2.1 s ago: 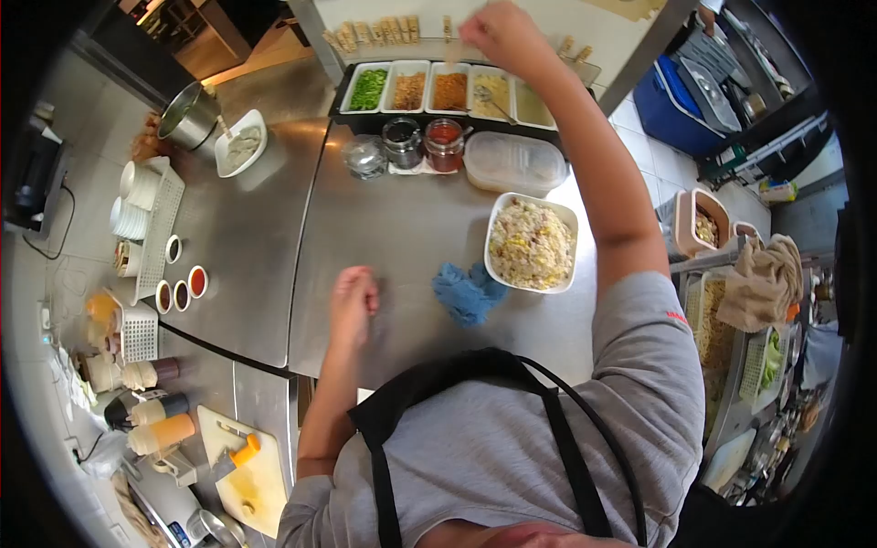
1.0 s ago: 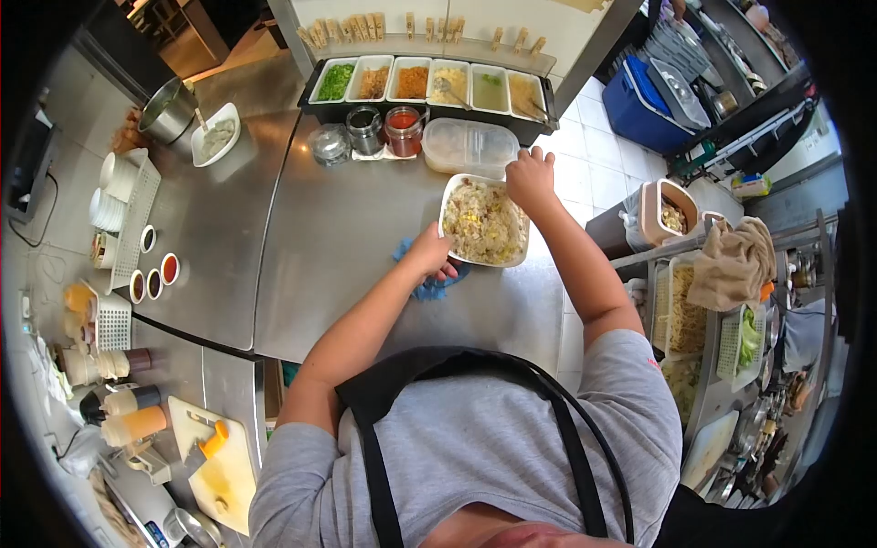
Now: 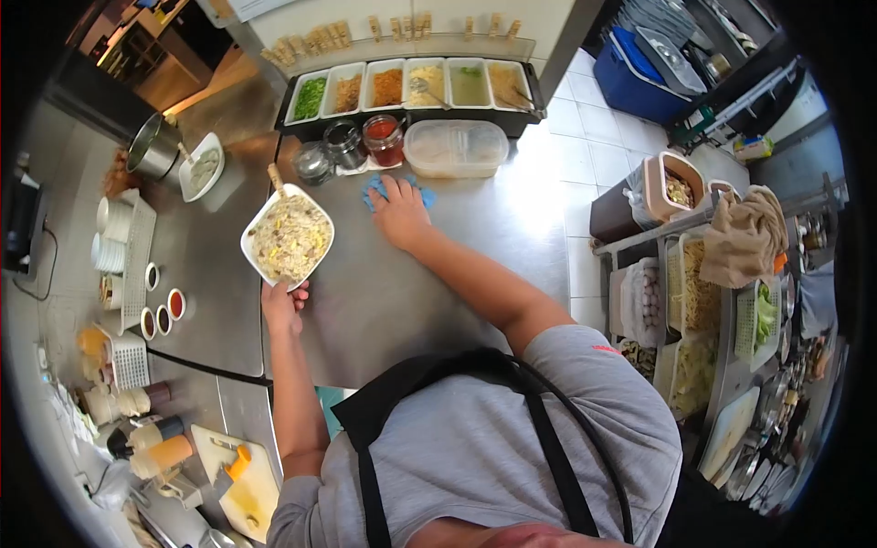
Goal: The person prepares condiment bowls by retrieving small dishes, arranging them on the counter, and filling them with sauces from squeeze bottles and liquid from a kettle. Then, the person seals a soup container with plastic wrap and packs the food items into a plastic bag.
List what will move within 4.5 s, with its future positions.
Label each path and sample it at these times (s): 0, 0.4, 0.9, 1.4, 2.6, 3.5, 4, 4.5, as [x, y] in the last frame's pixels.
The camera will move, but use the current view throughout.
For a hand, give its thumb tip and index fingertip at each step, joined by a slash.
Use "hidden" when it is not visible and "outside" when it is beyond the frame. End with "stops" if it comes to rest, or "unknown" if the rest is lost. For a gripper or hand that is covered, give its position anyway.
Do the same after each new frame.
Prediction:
white square bowl of fried rice: [288, 237] [299, 225] [274, 230] stops
wooden clothespin: [275, 178] [290, 168] [282, 171] [279, 178] stops
blue cloth: [397, 193] [602, 174] [529, 152] [531, 174] stops
peeled ginger piece: [252, 521] [252, 521] [252, 521] [252, 521] [254, 522] [244, 504] stops
left hand: [286, 278]/[287, 268] [294, 262]/[300, 257] [252, 261]/[264, 257] [212, 438]/[217, 435] [261, 530]/[246, 531] [249, 508]/[235, 514] [250, 510]/[237, 515] [244, 516]/[238, 519]
right hand: [379, 219]/[371, 200] [595, 171]/[604, 165] [524, 165]/[527, 142] [402, 185]/[404, 163] [239, 482]/[223, 472] [237, 479]/[226, 470] [233, 483]/[220, 476] [187, 379]/[179, 368]

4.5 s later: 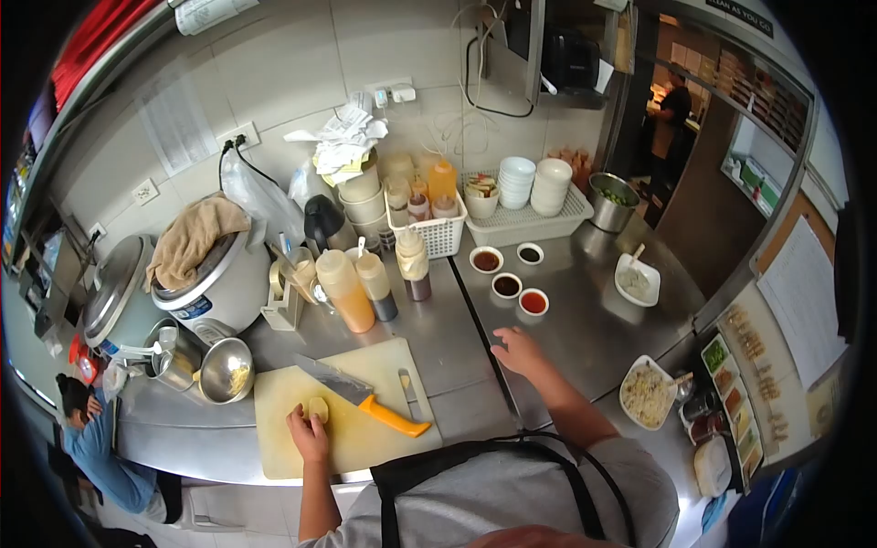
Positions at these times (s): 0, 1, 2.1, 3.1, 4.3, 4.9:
small white dish of red sauce: [533, 303] [532, 295] [536, 282] stops
left hand: [313, 418]/[300, 406] [312, 418]/[303, 410] [311, 416]/[304, 408] [308, 415]/[300, 406] [294, 400]/[296, 378] [319, 430]/[304, 406]
right hand: [495, 350]/[497, 333] [529, 311]/[549, 287] [539, 296]/[563, 278] [545, 337]/[565, 323] [564, 494]/[567, 489] [396, 431]/[392, 417]

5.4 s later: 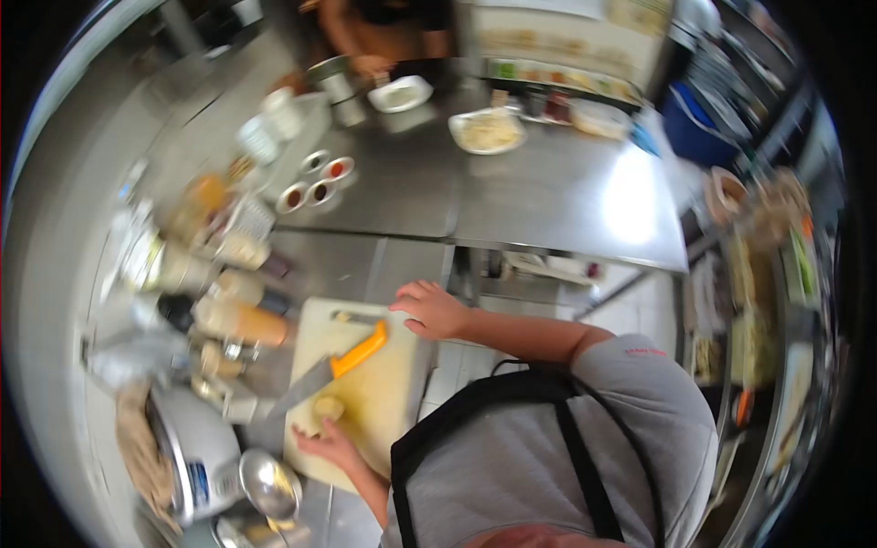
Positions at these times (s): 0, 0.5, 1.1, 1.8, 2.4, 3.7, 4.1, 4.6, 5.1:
stack of small white bowls: hidden hidden hidden hidden hidden [720, 67] [726, 59] [718, 89] [715, 118]
stack of tiny white sauce dishes: hidden hidden hidden hidden hidden [711, 63] [713, 52] [728, 88] [746, 126]
left hand: [323, 419]/[292, 426] [554, 265]/[538, 244] [674, 217]/[665, 200] [721, 99]/[721, 95] [670, 52]/[668, 51] [713, 61]/[711, 62] [713, 50]/[713, 52] [729, 88]/[730, 91] [749, 125]/[749, 133]
right hand: [411, 321]/[395, 310] [664, 267]/[661, 260] [729, 217]/[723, 213] [739, 133]/[737, 135] [696, 116]/[694, 118] [721, 66]/[722, 71] [727, 59]/[729, 62] [718, 86]/[722, 95] [715, 113]/[715, 123]

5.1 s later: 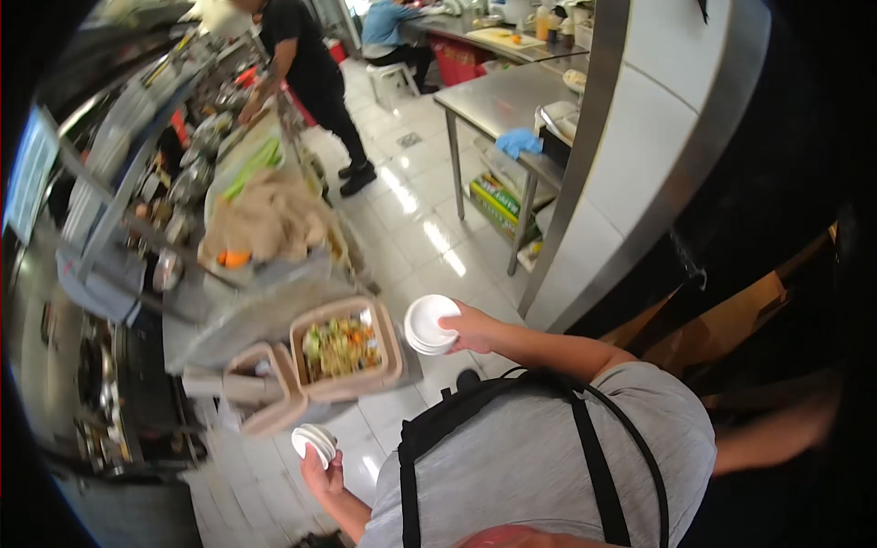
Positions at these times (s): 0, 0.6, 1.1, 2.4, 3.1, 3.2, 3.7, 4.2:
stack of small white bowls: [433, 325] [457, 132] [454, 75] [534, 61] [550, 54] stops
stack of tiny white sauce dishes: [314, 445] [372, 153] [331, 126] [493, 44] [555, 50] stops
left hand: [302, 442]/[305, 433] [369, 140]/[375, 143] [330, 116]/[333, 120] [493, 37]/[494, 39] [555, 43]/[555, 44] [554, 43]/[555, 43] stops
right hand: [437, 321]/[431, 305] [456, 119]/[458, 118] [451, 67]/[454, 70] [531, 52]/[539, 58] [550, 44]/[559, 51] [549, 43]/[559, 50] stops

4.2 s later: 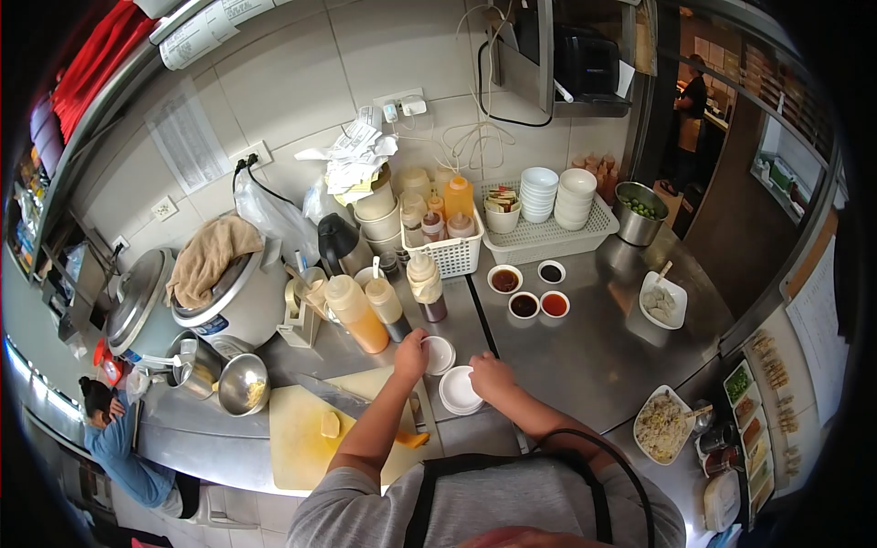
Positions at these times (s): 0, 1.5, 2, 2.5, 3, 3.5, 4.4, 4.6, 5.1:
large squeeze bottle of pale orange sauce: [356, 314] [356, 314] [353, 311] [474, 309] [632, 345] [639, 341] [640, 334] [640, 338] [624, 358]
left hand: [427, 342]/[425, 338] [491, 307]/[481, 296] [363, 297]/[318, 282] [488, 314]/[450, 270] [550, 328]/[542, 310] [506, 317]/[498, 302] [491, 321]/[484, 309] stops
right hand: [472, 374]/[474, 365] [590, 328]/[597, 326] [416, 357]/[413, 339] [476, 347]/[498, 284] [632, 356]/[623, 319] [637, 351]/[617, 323] [635, 340]/[618, 318] [636, 347]/[620, 319] [623, 365]/[604, 340]

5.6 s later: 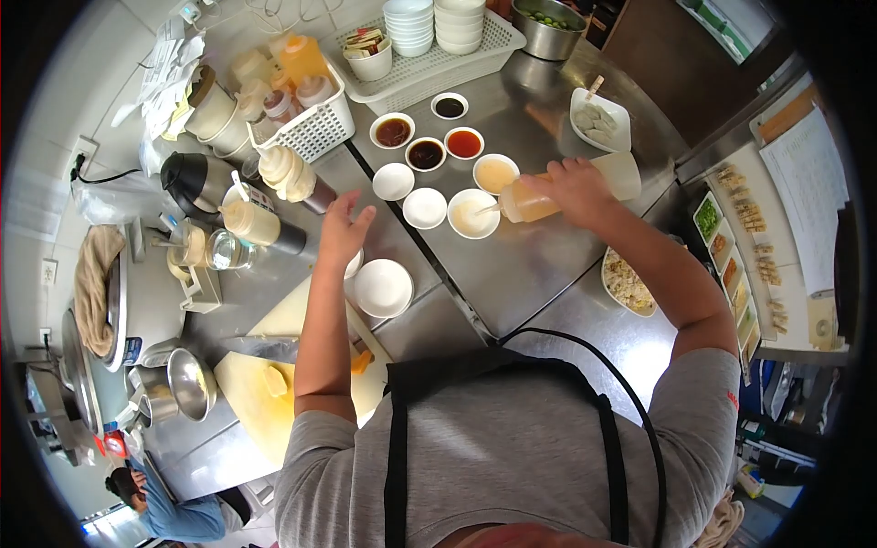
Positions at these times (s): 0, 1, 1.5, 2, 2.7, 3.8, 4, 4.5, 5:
large squeeze bottle of pale orange sauce: [569, 188] [539, 183] [317, 146] [283, 172] stops
wrapped squeeze bottle of dark sauce: [296, 179] [295, 179] [288, 197] [278, 213] stops
orange squeeze bottle of chili sauce: [303, 60] [303, 60] [303, 60] [303, 60] [297, 64] [450, 117] [443, 118] [447, 119] [479, 139]
left hand: [370, 209]/[356, 193] [293, 172]/[242, 149] [280, 187]/[253, 173] [272, 206]/[233, 182] [289, 201]/[268, 174] [382, 205]/[368, 181] [365, 215]/[350, 193] [355, 219]/[340, 197] [357, 220]/[343, 199]
right hand: [561, 195]/[530, 181] [541, 206]/[537, 137] [311, 167]/[320, 108] [287, 191]/[284, 136] [288, 70]/[308, 38] [441, 135]/[405, 125] [422, 137]/[407, 135] [429, 138]/[419, 133] [458, 158]/[451, 155]

